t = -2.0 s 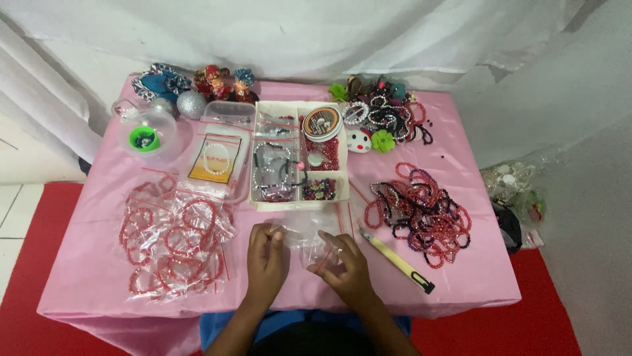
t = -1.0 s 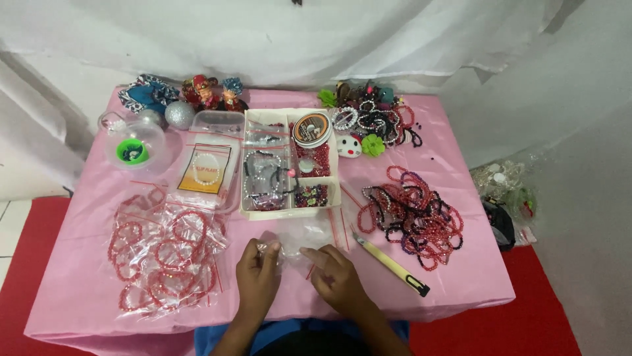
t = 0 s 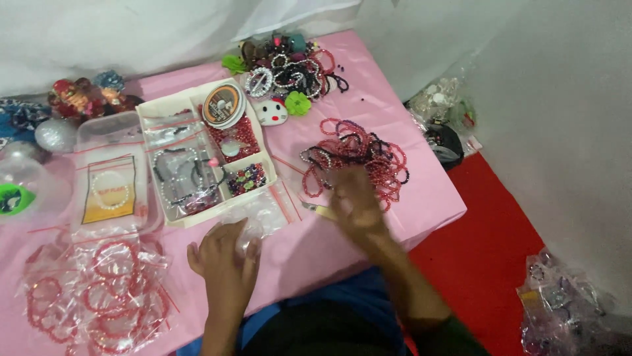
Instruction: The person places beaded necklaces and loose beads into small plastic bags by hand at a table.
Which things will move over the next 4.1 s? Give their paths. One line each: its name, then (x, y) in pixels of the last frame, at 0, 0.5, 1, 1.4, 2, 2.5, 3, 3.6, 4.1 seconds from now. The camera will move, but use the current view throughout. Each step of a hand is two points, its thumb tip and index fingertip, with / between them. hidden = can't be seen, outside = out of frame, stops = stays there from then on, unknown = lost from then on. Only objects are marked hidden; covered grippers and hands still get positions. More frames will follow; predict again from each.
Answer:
small clear zip bag with red strip: (247, 239) (252, 241) (253, 241) (246, 238) (235, 250) (233, 271) stops
red and black beaded necklace: hidden (362, 162) (390, 120) (416, 76) (391, 89) (347, 110) (285, 160) (268, 197) (263, 208)
left hand: (256, 243)/(247, 222) (264, 244)/(248, 220) (262, 243)/(245, 220) (252, 245)/(236, 223) (224, 267)/(215, 226) (299, 247)/(268, 193) (159, 237)/(181, 232) (57, 304)/(90, 258) (39, 326)/(72, 269)
right hand: (331, 194)/(326, 176) (367, 145)/(358, 147) (410, 74)/(397, 81) outside unknown

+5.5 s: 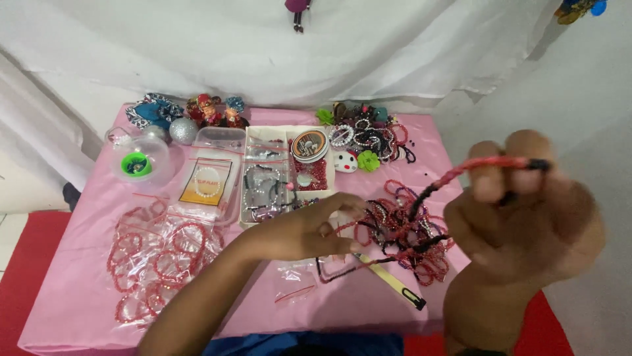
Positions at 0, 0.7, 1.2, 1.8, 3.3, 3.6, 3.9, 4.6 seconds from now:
red and black beaded necklace: (420, 218) (410, 192) (383, 206) (297, 222) (328, 235) (326, 234) (330, 231) (314, 235)
left hand: (358, 245)/(365, 207) (325, 216)/(309, 218) (293, 220)/(309, 217) (297, 205)/(308, 211) (335, 213)/(331, 194) (335, 207)/(330, 193) (327, 204)/(328, 196) (319, 196)/(317, 194)
right hand: (551, 179)/(525, 192) (556, 164)/(531, 173) (486, 150)/(466, 158) (320, 212)/(313, 205) (348, 196)/(341, 200) (351, 194)/(340, 196) (350, 196)/(340, 198) (338, 207)/(336, 199)

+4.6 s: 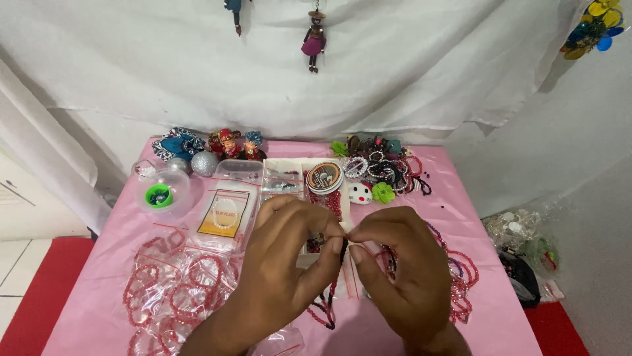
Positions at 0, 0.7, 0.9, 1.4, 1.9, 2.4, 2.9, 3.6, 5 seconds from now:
red and black beaded necklace: (333, 277) (337, 280) (336, 282) (336, 279) (335, 278) (337, 278) (325, 264) (336, 239) (334, 175)
left hand: (338, 237)/(336, 234) (339, 240)/(334, 242) (340, 240)/(338, 245) (335, 229)/(333, 230) (333, 234)/(330, 236) (336, 227)/(336, 233) (318, 206)/(314, 203) (345, 213)/(346, 207) (200, 145)/(210, 125)
right hand: (356, 247)/(354, 238) (356, 244)/(359, 241) (361, 244)/(362, 243) (362, 238)/(367, 227) (352, 240)/(353, 236) (360, 236)/(361, 230) (333, 240)/(327, 223) (380, 180)/(363, 181) (480, 150)/(438, 114)

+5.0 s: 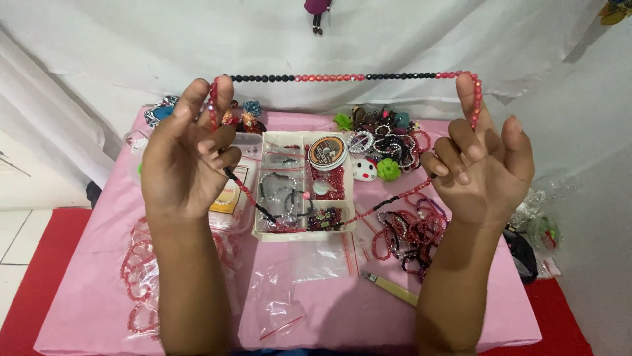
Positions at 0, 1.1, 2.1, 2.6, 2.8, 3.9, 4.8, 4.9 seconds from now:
small clear zip bag with red strip: (275, 305) (275, 305) (275, 305) (275, 305) (275, 305) (275, 305) (284, 319) (283, 311)
red and black beaded necklace: (341, 148) (343, 170) (343, 166) (329, 162) (353, 184) (394, 191) (392, 187) (393, 185)
left hand: (190, 111)/(201, 89) (258, 131)/(270, 115) (326, 163)/(330, 116) (304, 145)/(293, 95) (298, 162)/(298, 139) (359, 238)/(374, 196) (280, 336)/(293, 315) (275, 328)/(290, 310)
right hand: (509, 122)/(462, 80) (442, 130)/(406, 98) (353, 161)/(347, 164) (354, 186)/(357, 195) (359, 177)/(363, 194) (447, 141)/(420, 145) (397, 173)/(370, 162) (402, 171)/(372, 153)

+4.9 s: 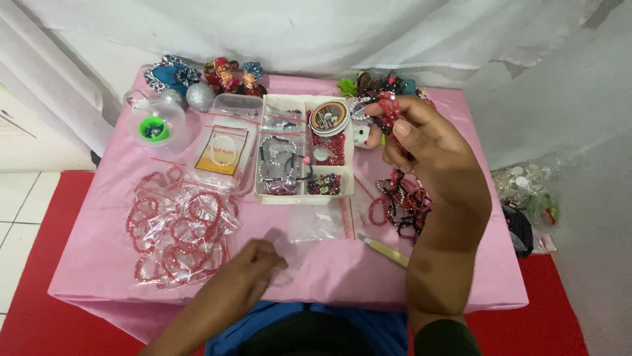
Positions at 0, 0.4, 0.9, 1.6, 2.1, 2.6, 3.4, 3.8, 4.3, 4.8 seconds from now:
small clear zip bag with red strip: (280, 265) (325, 185) (332, 170) (309, 157) (306, 155) (309, 154) (293, 140) (280, 136) (303, 154) (309, 157)
red and black beaded necklace: (389, 138) (398, 152) (382, 159) (363, 161) (360, 157) (354, 164) (328, 180) (343, 159) (337, 153) (335, 159)
left hand: (272, 279)/(286, 264) (320, 179)/(336, 175) (329, 159)/(313, 156) (321, 156)/(309, 152) (319, 153)/(304, 148) (321, 151)/(315, 153) (302, 122)/(309, 119) (273, 111)/(284, 113) (316, 144)/(317, 143) (327, 148)/(327, 145)
right hand: (398, 122)/(370, 106) (410, 121)/(378, 108) (379, 144)/(379, 130) (358, 141)/(347, 140) (350, 145)/(340, 145) (334, 152)/(344, 152) (326, 153)/(324, 143) (353, 135)/(344, 127) (336, 141)/(328, 139) (342, 141)/(338, 133)

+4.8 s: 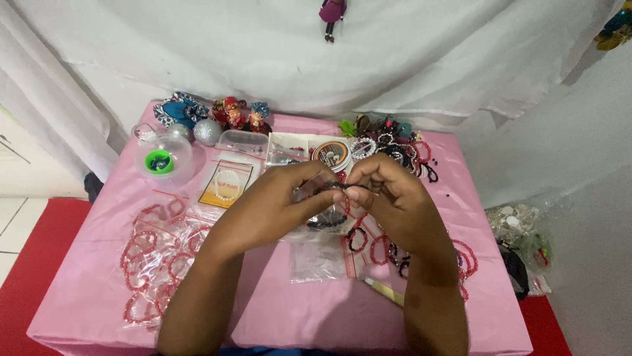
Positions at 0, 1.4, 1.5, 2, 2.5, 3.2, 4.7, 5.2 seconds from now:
small clear zip bag with red strip: (322, 204) (329, 202) (328, 201) (300, 179) (320, 198) (330, 205) (321, 197) (330, 206)
red and black beaded necklace: (347, 206) (343, 213) (343, 213) (328, 190) (357, 192) (363, 197) (351, 187) (348, 196)
left hand: (340, 196)/(339, 192) (339, 199)/(344, 169) (341, 196)/(346, 164) (292, 156)/(284, 139) (325, 179)/(326, 161) (341, 191)/(346, 168) (313, 183)/(315, 163) (336, 193)/(334, 178)
right hand: (354, 189)/(350, 181) (348, 186)/(344, 181) (345, 184)/(355, 171) (341, 193)/(331, 193) (382, 174)/(372, 168) (376, 181)/(363, 174) (382, 172)/(373, 167) (363, 178)/(358, 172)

